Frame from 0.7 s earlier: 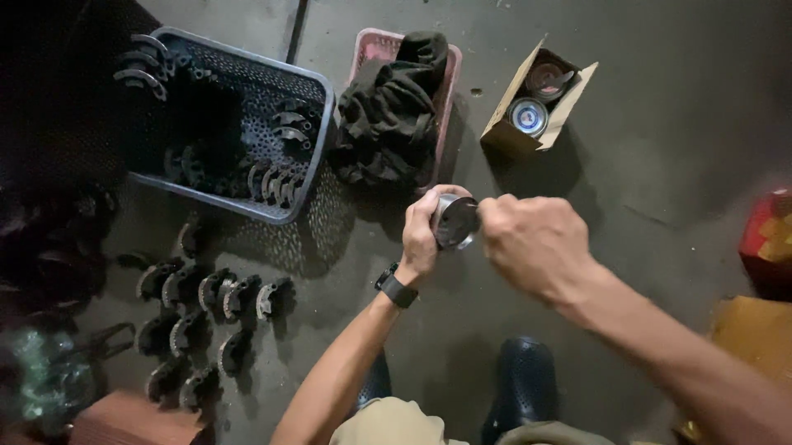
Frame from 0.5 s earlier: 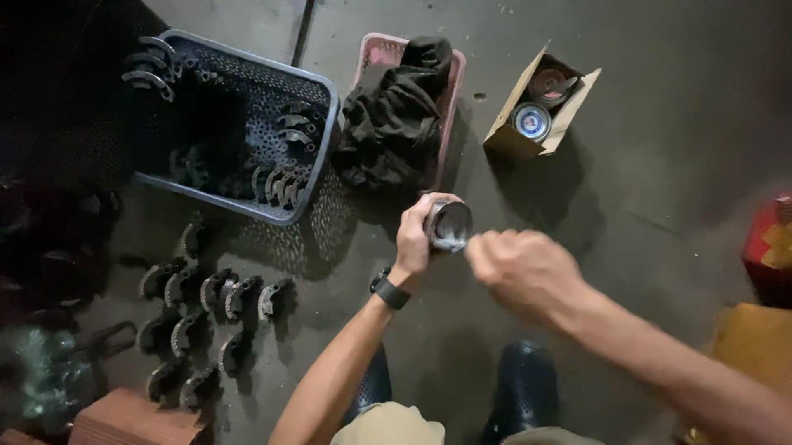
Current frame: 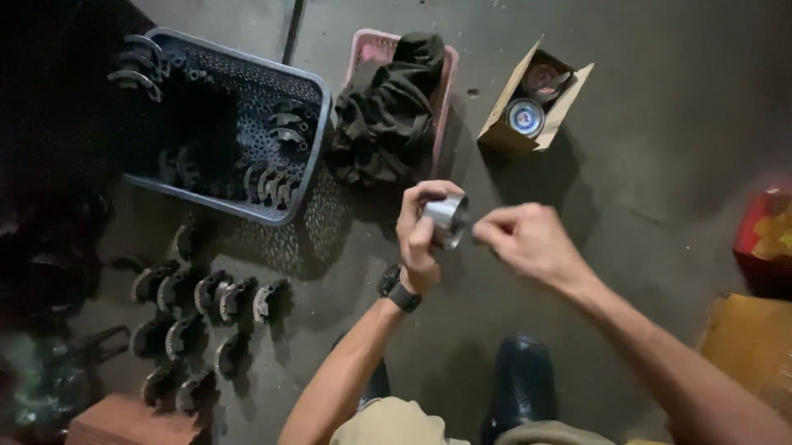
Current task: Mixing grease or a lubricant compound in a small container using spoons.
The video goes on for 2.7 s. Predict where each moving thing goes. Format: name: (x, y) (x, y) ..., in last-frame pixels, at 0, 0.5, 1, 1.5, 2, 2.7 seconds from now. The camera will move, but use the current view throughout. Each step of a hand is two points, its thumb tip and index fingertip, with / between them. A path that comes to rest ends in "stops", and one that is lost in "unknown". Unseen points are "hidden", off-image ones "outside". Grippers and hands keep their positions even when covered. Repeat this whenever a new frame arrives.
metal mixing spoon: (470, 227) (462, 237) (472, 243) (465, 231) (471, 243) (484, 214)
left hand: (430, 223)/(446, 196) (426, 196)/(458, 208) (437, 220)/(456, 194) (426, 188)/(463, 200) (432, 217)/(452, 192) (434, 198)/(462, 201)
right hand: (480, 231)/(476, 234) (487, 243)/(492, 236) (481, 244)/(478, 257) (491, 242)/(498, 236) (478, 244)/(477, 263) (496, 228)/(508, 232)

